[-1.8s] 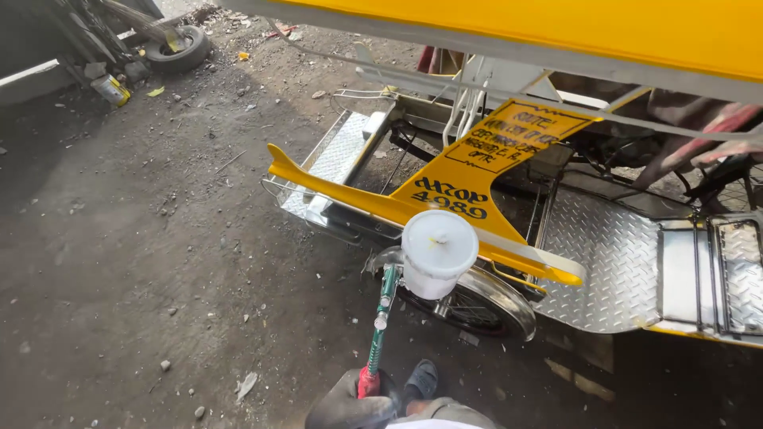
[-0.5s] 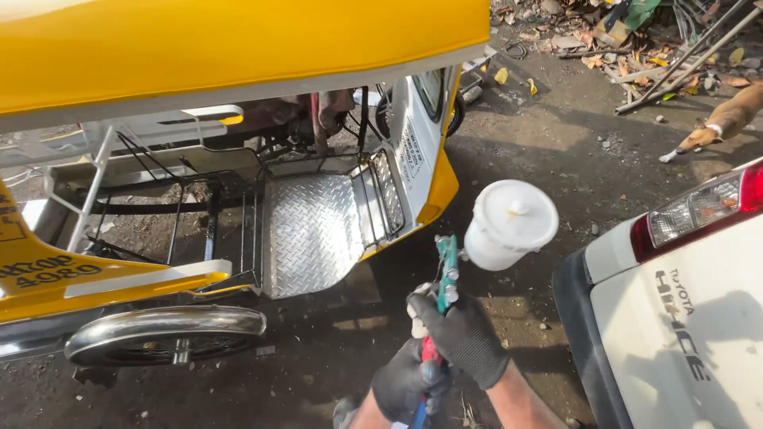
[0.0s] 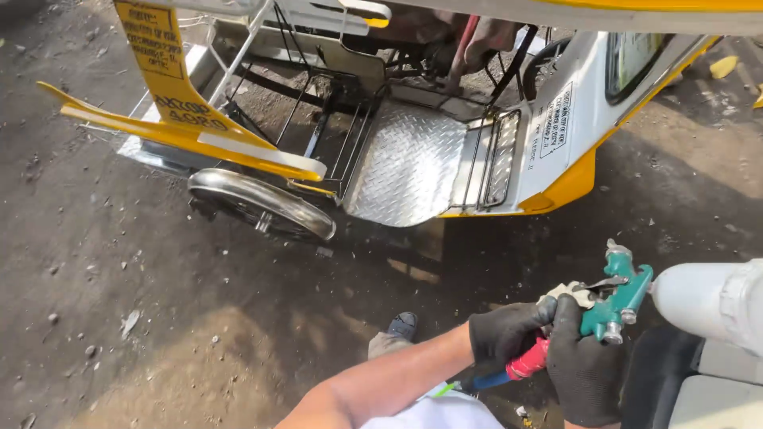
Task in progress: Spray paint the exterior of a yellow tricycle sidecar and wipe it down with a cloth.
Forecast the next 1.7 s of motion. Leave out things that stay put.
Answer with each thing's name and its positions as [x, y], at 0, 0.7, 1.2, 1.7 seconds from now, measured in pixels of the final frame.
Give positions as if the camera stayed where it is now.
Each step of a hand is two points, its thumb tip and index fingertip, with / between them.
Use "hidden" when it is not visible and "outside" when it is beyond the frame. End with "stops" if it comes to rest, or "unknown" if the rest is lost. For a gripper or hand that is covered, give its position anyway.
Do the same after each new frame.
teal spray gun with white cup: [622, 292] [749, 280] outside outside
white cloth: [565, 298] [596, 346] [727, 312] [760, 346]
green coiled air hose: [446, 390] [605, 395] outside outside
left hand: [548, 301]/[567, 332] [597, 334]/[604, 339] [757, 314]/outside outside
right hand: [563, 301]/[567, 298] [698, 293]/[699, 282] outside outside

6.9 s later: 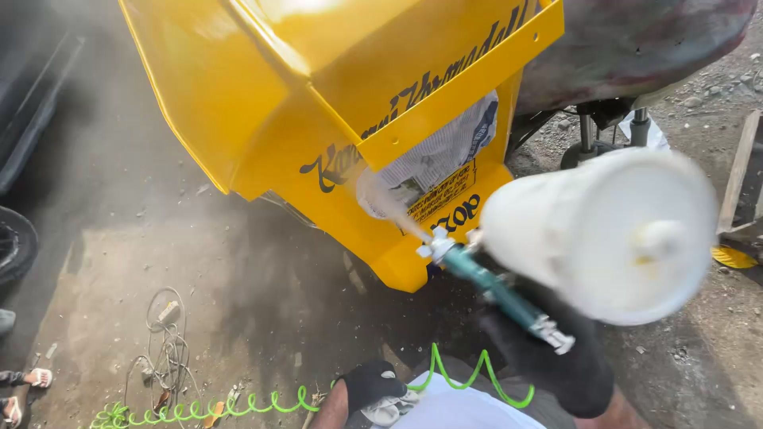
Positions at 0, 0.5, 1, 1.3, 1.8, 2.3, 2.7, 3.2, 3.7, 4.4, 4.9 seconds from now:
teal spray gun with white cup: [489, 280] [631, 205] [643, 95] [577, 164] [718, 151] [491, 325] [655, 224] [762, 135] [637, 222] [755, 164] [522, 352]
white cloth: [387, 409] [451, 412] outside outside outside outside outside outside outside outside outside
green coiled air hose: [304, 399] [352, 411] [445, 406] [592, 389] outside outside outside [518, 422] [514, 419] [519, 425] outside
left hand: [399, 392]/[392, 393] [439, 399]/[440, 393] unknown
right hand: [490, 313]/[497, 283] [617, 251]/[624, 224] [666, 164]/[639, 136] [612, 215]/[590, 190] [711, 214]/[713, 193] [491, 383]/[476, 359] [634, 257]/[638, 232] outside [666, 237]/[642, 214] [756, 192]/outside [526, 383]/[514, 352]

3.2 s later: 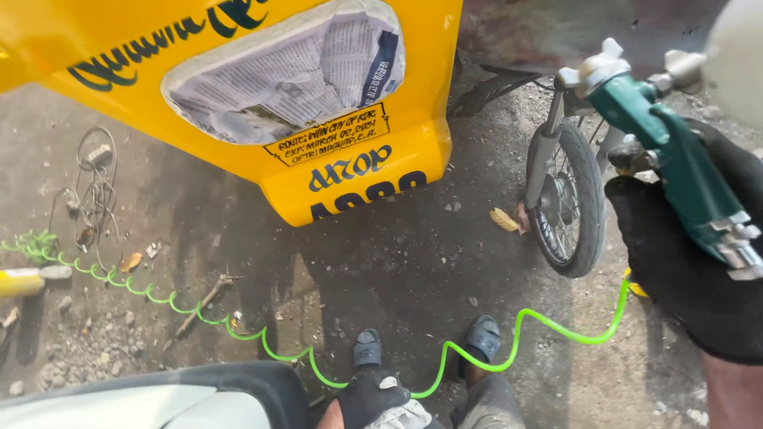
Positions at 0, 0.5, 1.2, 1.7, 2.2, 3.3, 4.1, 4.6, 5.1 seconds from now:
teal spray gun with white cup: [662, 137] [525, 204] [608, 176] [320, 299] [438, 244] [55, 311] [201, 285] [103, 312] [347, 256]
white cloth: [403, 417] [439, 409] [385, 419] outside outside outside outside outside outside
green coiled air hose: [292, 357] [317, 350] [282, 362] [209, 418] [219, 398] [95, 422] [146, 411] [109, 428] [153, 427]
left hand: [404, 397]/[396, 397] [431, 396]/[426, 394] [392, 395]/[386, 395] unknown
right hand: [628, 201]/[670, 137] [547, 230]/[534, 196] [590, 213]/[629, 175] [310, 328]/[311, 297] [423, 273]/[435, 251] [88, 345]/[59, 323] [223, 310]/[220, 287] [108, 336]/[99, 308] [338, 287]/[350, 268]

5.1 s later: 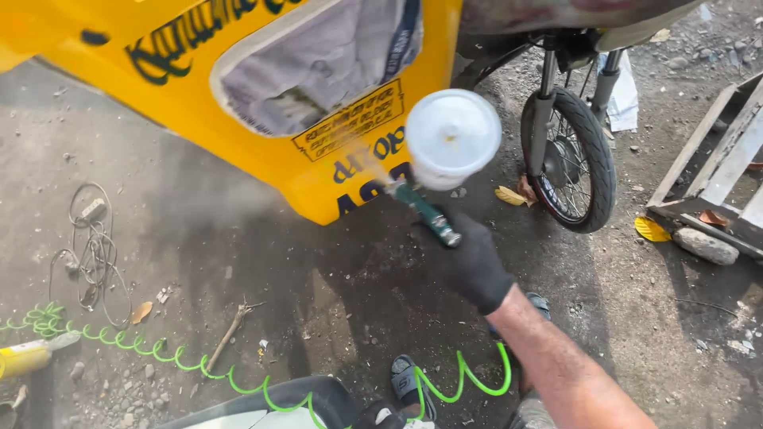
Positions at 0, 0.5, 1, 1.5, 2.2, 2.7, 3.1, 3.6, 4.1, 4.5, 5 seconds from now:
teal spray gun with white cup: [420, 200] [597, 102] [684, 43] [566, 151] [307, 330] [421, 339] [458, 325] [473, 309] [483, 308] [482, 290] [446, 284]
white cloth: [439, 408] [486, 393] [510, 387] [480, 417] outside [396, 404] [348, 282] [339, 259] [336, 261] [397, 324] [420, 359]
green coiled air hose: [268, 396] [369, 345] [426, 317] [356, 344] [249, 424] [259, 367] [263, 370] [258, 354] [260, 350] [286, 352] [286, 353]
right hand: [417, 231]/[423, 213] [592, 134]/[602, 106] [654, 62]/[686, 32] [559, 170]/[566, 158] [323, 354]/[320, 324] [420, 363]/[419, 337] [456, 351]/[456, 323] [465, 331]/[468, 315] [474, 330]/[476, 326] [469, 322]/[472, 308] [428, 319]/[428, 302]

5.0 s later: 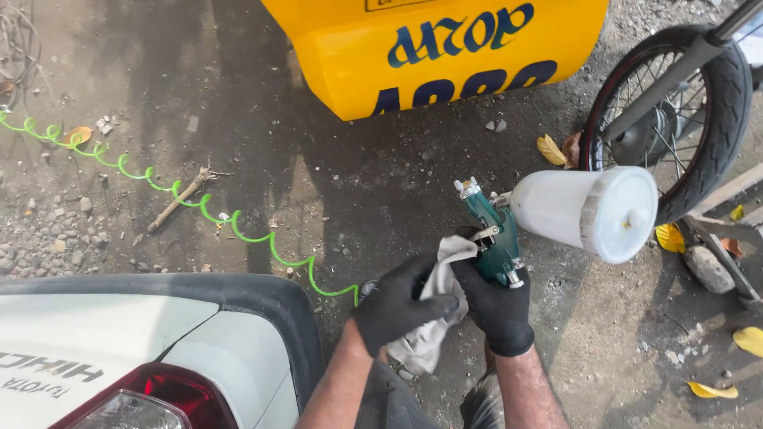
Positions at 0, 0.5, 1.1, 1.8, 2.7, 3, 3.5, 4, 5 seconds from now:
teal spray gun with white cup: [498, 229] [481, 229] [531, 226] [548, 224] [551, 218] [537, 212] [527, 223] [553, 219] [559, 211]
white cloth: [436, 304] [409, 242] [366, 197] [355, 133] [376, 203] [378, 195] [298, 119] [359, 126] [367, 144]
green coiled air hose: [272, 244] [249, 260] [255, 230] [260, 208] [267, 203] [259, 211] [254, 220] [260, 202] [256, 193]
left hand: [450, 304]/[452, 265] [405, 253]/[411, 244] [366, 162]/[359, 160] [354, 102]/[345, 98] [385, 176]/[377, 176] [379, 152]/[370, 145] [359, 92]/[356, 62] [359, 74]/[341, 77] [370, 125]/[353, 124]
right hand: [459, 262]/[465, 241] [442, 266]/[448, 254] [498, 251]/[498, 241] [519, 247]/[519, 244] [524, 242]/[525, 241] [511, 241]/[510, 237] [504, 252]/[503, 250] [524, 243]/[523, 239] [527, 234]/[526, 228]

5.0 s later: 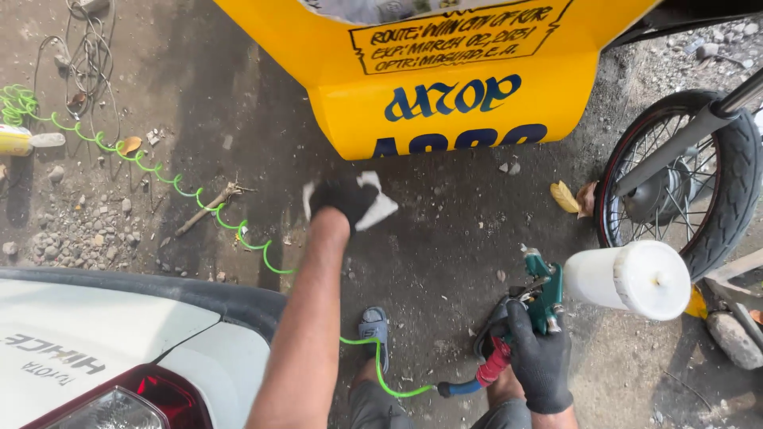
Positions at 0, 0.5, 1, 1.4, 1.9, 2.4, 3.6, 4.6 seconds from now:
teal spray gun with white cup: [550, 290] [477, 280] [409, 270] [349, 287] [303, 270] [266, 272] [283, 284] [296, 274]
white cloth: [370, 203] [414, 254] [364, 333] [371, 319] [366, 309] [338, 316] [381, 177] [382, 165]
green coiled air hose: [260, 247] [201, 254] [143, 262] [172, 279] [195, 272] [182, 269] [208, 247] [207, 251]
left hand: [372, 186]/[358, 183] [400, 240]/[416, 233] [425, 294]/[426, 283] [365, 315]/[380, 306] [339, 292]/[355, 282] [305, 304]/[314, 273] [308, 299]/[324, 303] [319, 299]/[328, 299]

